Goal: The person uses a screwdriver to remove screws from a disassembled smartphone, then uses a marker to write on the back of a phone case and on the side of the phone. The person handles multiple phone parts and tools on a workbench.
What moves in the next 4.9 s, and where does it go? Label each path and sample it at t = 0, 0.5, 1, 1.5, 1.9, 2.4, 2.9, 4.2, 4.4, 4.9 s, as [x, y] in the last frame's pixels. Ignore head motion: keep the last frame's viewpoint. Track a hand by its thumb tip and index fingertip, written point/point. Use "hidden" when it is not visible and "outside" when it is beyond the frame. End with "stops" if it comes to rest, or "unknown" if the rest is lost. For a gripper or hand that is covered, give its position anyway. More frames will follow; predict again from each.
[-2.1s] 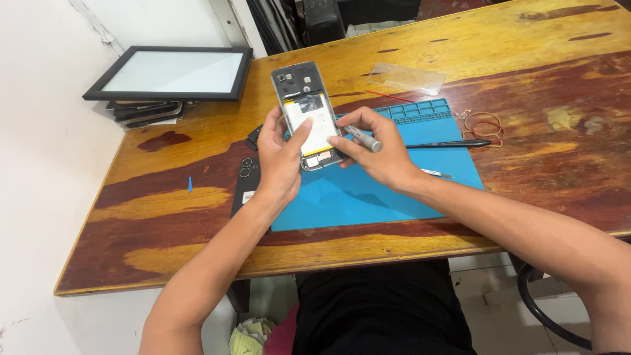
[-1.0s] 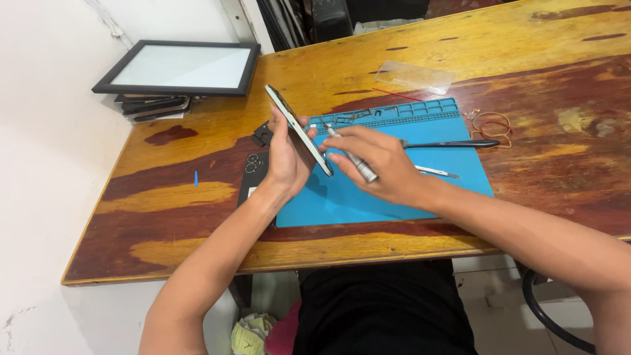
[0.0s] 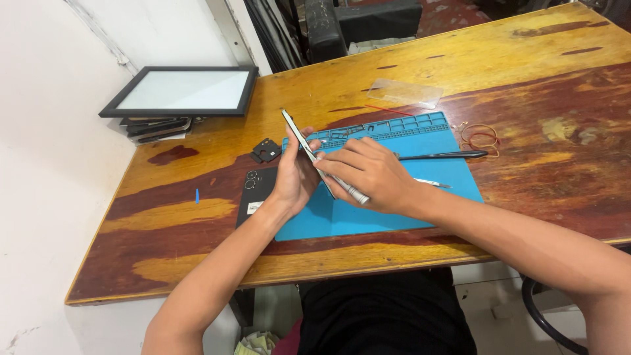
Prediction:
disassembled smartphone: [309, 153] [309, 152] [301, 148] [302, 149] [302, 149] [300, 148] [295, 145] [359, 98] [393, 70] [342, 129]
silver precision screwdriver: [344, 184] [344, 186] [349, 182] [348, 182] [348, 182] [350, 180] [352, 177] [397, 115] [425, 94] [371, 142]
left hand: [285, 128]/[313, 130] [287, 129]/[314, 130] [286, 129]/[300, 132] [285, 128]/[300, 132] [287, 127]/[302, 133] [287, 129]/[299, 128] [293, 128]/[290, 124] [304, 130]/[310, 123] [310, 130]/[318, 125] [345, 152]/[331, 120]
right hand: [328, 178]/[319, 165] [327, 179]/[318, 163] [329, 179]/[321, 161] [328, 179]/[320, 160] [331, 178]/[322, 157] [330, 176]/[322, 156] [334, 172]/[326, 152] [371, 107]/[373, 97] [402, 79]/[401, 76] [347, 138]/[348, 125]

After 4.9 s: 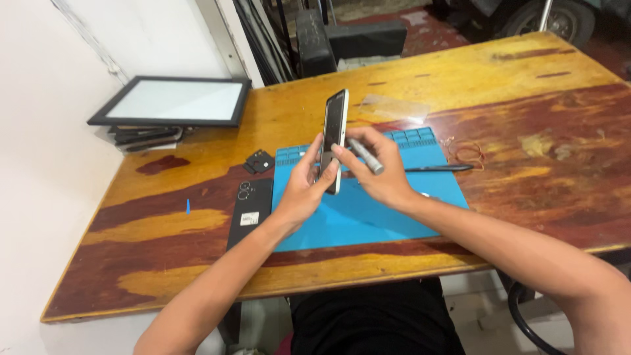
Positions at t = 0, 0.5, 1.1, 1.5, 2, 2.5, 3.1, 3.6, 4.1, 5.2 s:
disassembled smartphone: [334, 141] [316, 149] [320, 156] [308, 147] [306, 147] [305, 147] [304, 147] [304, 146] [299, 146] [297, 155]
silver precision screwdriver: [363, 155] [359, 163] [352, 178] [354, 185] [358, 187] [358, 186] [358, 187] [360, 184] [356, 147] [334, 189]
left hand: [337, 164]/[323, 133] [311, 166]/[329, 158] [324, 176]/[322, 143] [315, 176]/[302, 122] [316, 181]/[299, 119] [314, 180]/[294, 119] [313, 177]/[291, 120] [315, 177]/[294, 121] [302, 155]/[311, 128] [287, 137]/[298, 160]
right hand: [340, 150]/[340, 138] [340, 160]/[335, 136] [331, 178]/[323, 147] [333, 180]/[323, 157] [335, 179]/[326, 162] [333, 179]/[326, 163] [332, 177]/[325, 162] [328, 175]/[322, 162] [350, 153]/[362, 143] [336, 199]/[336, 183]

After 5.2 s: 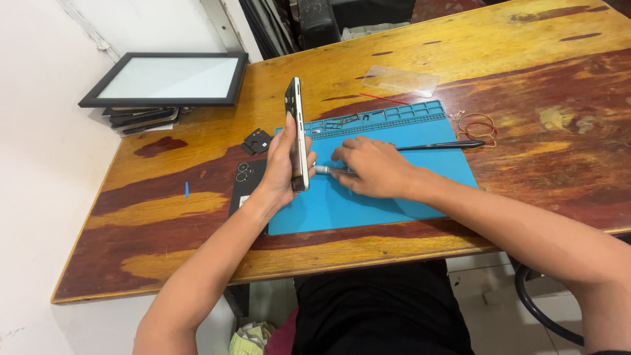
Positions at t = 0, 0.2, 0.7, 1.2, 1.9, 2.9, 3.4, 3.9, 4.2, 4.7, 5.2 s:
disassembled smartphone: [298, 134] [300, 137] [319, 153] [327, 161] [337, 167] [320, 148] [320, 148] [328, 150] [322, 144] stops
silver precision screwdriver: [333, 172] [347, 175] stops
left hand: [286, 115]/[299, 140] [286, 118]/[310, 136] [313, 135]/[325, 148] [322, 143]/[337, 148] [339, 153]/[350, 140] [315, 129]/[331, 135] [313, 126]/[338, 133] [326, 131]/[342, 132] [317, 122]/[336, 127] [315, 127]/[332, 132] [313, 128]/[332, 135]
right hand: [339, 179]/[338, 162] [332, 160]/[336, 140] [340, 131]/[337, 81] [343, 135]/[333, 95] [357, 122]/[343, 107] [334, 146]/[327, 103] [330, 165]/[333, 97] [334, 160]/[336, 96] [329, 188]/[328, 101] [331, 186]/[327, 101] [329, 206]/[325, 111]

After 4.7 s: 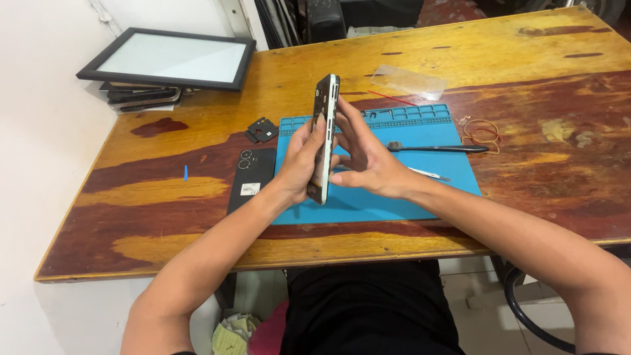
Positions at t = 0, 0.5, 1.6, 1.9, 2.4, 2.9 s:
disassembled smartphone: [324, 138] [324, 140] [303, 132] [310, 131] [322, 136] [324, 145]
left hand: [321, 120]/[337, 127] [319, 121]/[336, 130] [252, 105]/[300, 106] [315, 126]/[315, 108] [323, 139]/[327, 120] [333, 136]/[341, 130]
right hand: [333, 180]/[335, 95] [330, 200]/[332, 105] [326, 176]/[316, 140] [325, 165]/[323, 128] [340, 132]/[335, 118] [352, 103]/[346, 101]

